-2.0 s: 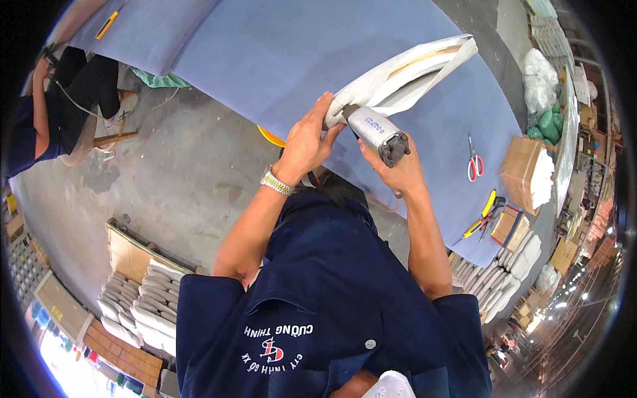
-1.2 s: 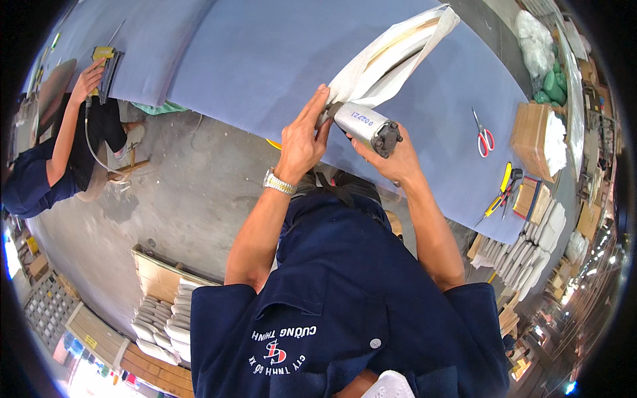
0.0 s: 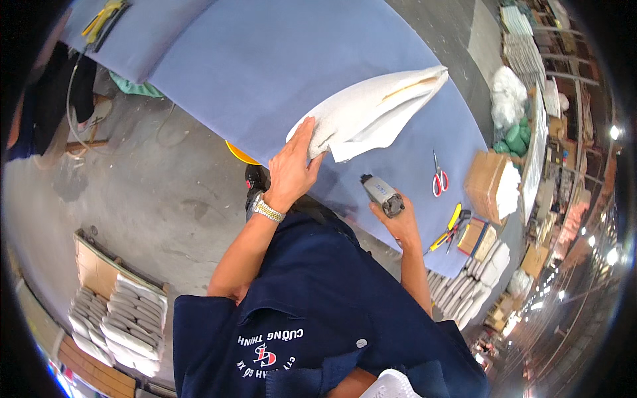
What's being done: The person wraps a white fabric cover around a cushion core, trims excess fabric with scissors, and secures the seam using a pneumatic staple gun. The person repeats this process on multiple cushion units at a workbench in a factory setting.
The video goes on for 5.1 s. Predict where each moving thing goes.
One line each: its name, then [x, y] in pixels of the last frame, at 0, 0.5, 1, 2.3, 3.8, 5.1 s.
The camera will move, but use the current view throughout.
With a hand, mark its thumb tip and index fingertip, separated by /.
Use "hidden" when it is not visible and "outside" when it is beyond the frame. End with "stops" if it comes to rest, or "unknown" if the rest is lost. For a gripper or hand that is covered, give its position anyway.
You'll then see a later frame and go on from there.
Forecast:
white fabric-covered cushion: [366, 109] [368, 129] [360, 126] [348, 190] [368, 177] [377, 175]
silver pneumatic staple gun: [382, 195] [403, 190] stops
left hand: [323, 153]/[311, 117] [314, 180]/[303, 149] [304, 183]/[296, 152] [346, 213]/[326, 171] [360, 170]/[386, 132] [369, 175]/[390, 141]
right hand: [371, 208]/[379, 195] [414, 154]/[415, 148] [414, 119]/[417, 116] [390, 149]/[380, 151] [382, 145]/[383, 152] [399, 155]/[396, 158]

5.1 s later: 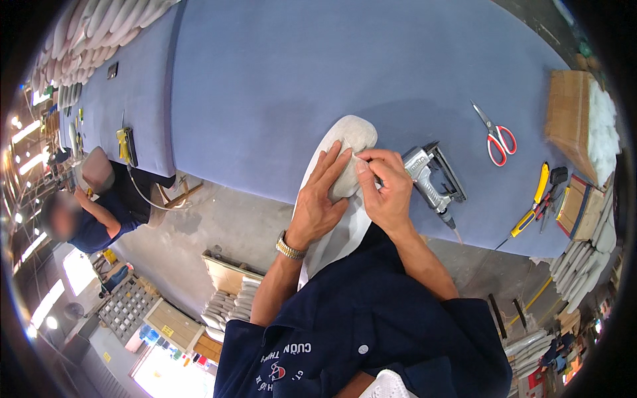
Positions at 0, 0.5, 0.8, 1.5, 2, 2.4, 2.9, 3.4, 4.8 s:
white fabric-covered cushion: [333, 204] [337, 206] [331, 214] [338, 212] [344, 222] [346, 213] [343, 209] [338, 195] [338, 204]
silver pneumatic staple gun: [431, 179] [431, 179] [431, 179] [431, 179] [426, 173] [442, 176] [417, 199] [415, 201] [401, 201]
left hand: [339, 198]/[348, 148] [337, 198]/[357, 154] [329, 200]/[345, 152] [370, 164]/[358, 123] [375, 169]/[362, 129] [377, 170]/[365, 131] [372, 176]/[366, 133] [378, 185]/[375, 137] [399, 116]/[421, 117]
right hand: [360, 165]/[362, 168] [366, 164]/[368, 169] [355, 164]/[359, 171] [374, 157]/[370, 169] [418, 190]/[427, 168] [428, 185]/[440, 161] [407, 212]/[408, 171] [407, 213]/[407, 173] [389, 211]/[396, 172]

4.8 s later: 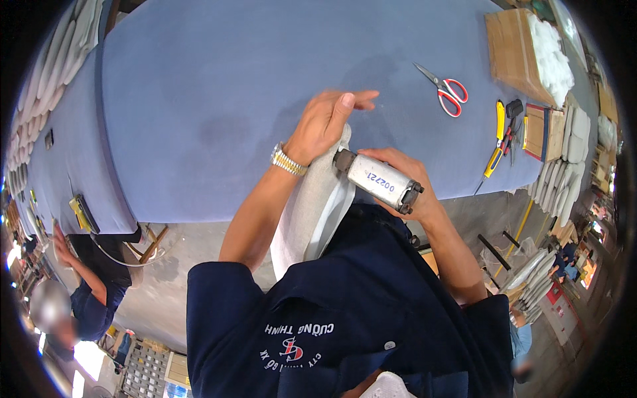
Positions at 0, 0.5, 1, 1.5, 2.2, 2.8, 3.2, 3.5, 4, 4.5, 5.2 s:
white fabric-covered cushion: [315, 204] [318, 202] [314, 199] [316, 205] [313, 205] [312, 190] [311, 193] [311, 194] [312, 217] [311, 208] [310, 196]
silver pneumatic staple gun: [379, 180] [390, 191] [378, 192] [385, 180] [381, 179] [383, 184] [386, 188] [385, 195] [384, 182] [381, 183] [381, 203]
left hand: [352, 95]/[372, 91] [352, 101]/[344, 134] [326, 87]/[341, 102] [310, 137]/[306, 114] [333, 174]/[307, 133] [332, 177]/[308, 136] [328, 179]/[305, 135] [333, 186]/[312, 139] [336, 175]/[314, 130] [329, 166]/[310, 131] [328, 194]/[302, 154]
right hand: [368, 194]/[362, 153] [375, 206]/[374, 155] [367, 208]/[365, 160] [378, 193]/[372, 157] [371, 186]/[368, 151] [375, 196]/[362, 159] [378, 204]/[368, 162] [377, 208]/[366, 168] [374, 193]/[366, 161] [370, 191]/[363, 160] [371, 212]/[366, 177]

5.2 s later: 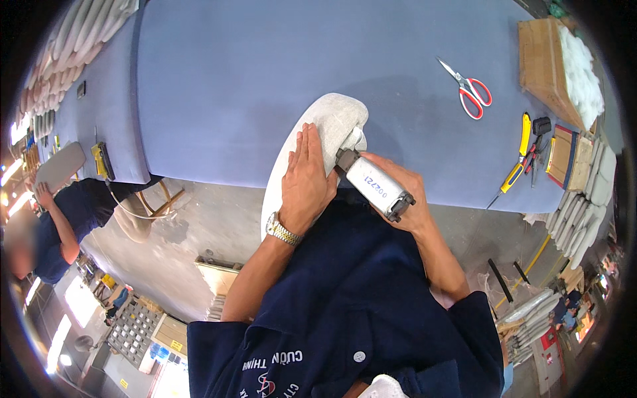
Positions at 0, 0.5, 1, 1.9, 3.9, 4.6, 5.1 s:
white fabric-covered cushion: [311, 169] [309, 167] [310, 169] [329, 152] [329, 141] [329, 150] [328, 156]
silver pneumatic staple gun: [375, 184] [376, 180] [373, 192] [410, 130] [388, 155] [391, 159] [387, 156]
left hand: [330, 171]/[309, 126] [330, 170]/[314, 123] [331, 172]/[317, 126] [322, 101]/[316, 83] [344, 146]/[321, 102] [350, 151]/[336, 99] [338, 129]/[329, 97]
right hand: [367, 193]/[366, 156] [367, 188]/[364, 151] [365, 200]/[361, 160] [398, 143]/[406, 121] [379, 168]/[377, 130] [380, 174]/[379, 138] [377, 171]/[376, 139]

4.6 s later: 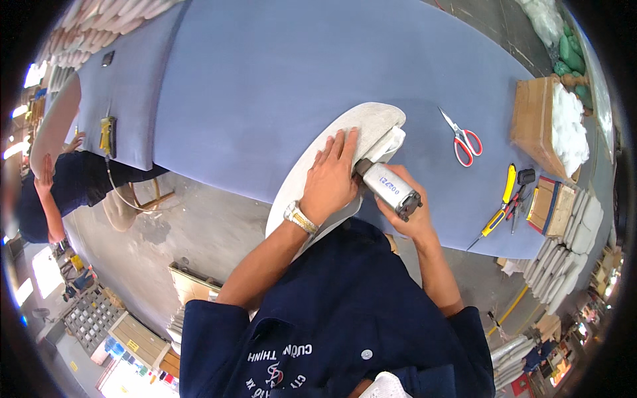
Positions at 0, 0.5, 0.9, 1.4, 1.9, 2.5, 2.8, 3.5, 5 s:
silver pneumatic staple gun: [388, 188] [384, 185] [380, 195] [380, 202] [377, 201] [376, 197] [379, 193] [368, 193] [369, 212]
left hand: [351, 179]/[347, 130] [345, 157]/[340, 128] [343, 182]/[335, 136] [340, 185]/[335, 138] [338, 185]/[335, 136] [342, 183]/[342, 130] [324, 149]/[320, 125] [333, 183]/[316, 145] [334, 192]/[314, 148]
right hand: [377, 201]/[380, 169] [374, 197]/[377, 169] [372, 204]/[377, 171] [369, 211]/[374, 177] [364, 215]/[371, 174] [368, 210]/[369, 175] [369, 204]/[371, 175] [361, 202]/[365, 168] [360, 220]/[360, 188]

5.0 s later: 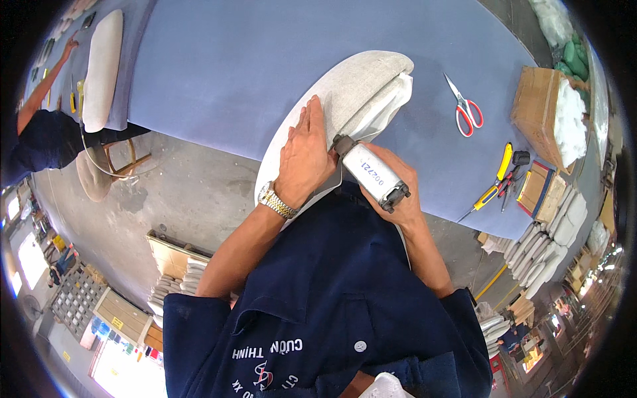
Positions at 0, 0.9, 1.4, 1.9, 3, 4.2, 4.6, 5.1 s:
silver pneumatic staple gun: [372, 172] [369, 165] [364, 173] [365, 171] [355, 185] [355, 177] [352, 178] [353, 191]
left hand: [331, 149]/[311, 99] [322, 133]/[317, 102] [324, 156]/[307, 109] [323, 158]/[310, 111] [326, 160]/[310, 108] [314, 163]/[293, 121] [315, 168]/[293, 123] [319, 169]/[295, 126]
right hand: [360, 181]/[364, 145] [359, 173]/[364, 141] [355, 183]/[358, 144] [354, 184]/[355, 143] [344, 191]/[345, 157] [344, 187]/[342, 149] [341, 191]/[338, 151] [341, 200]/[338, 159]

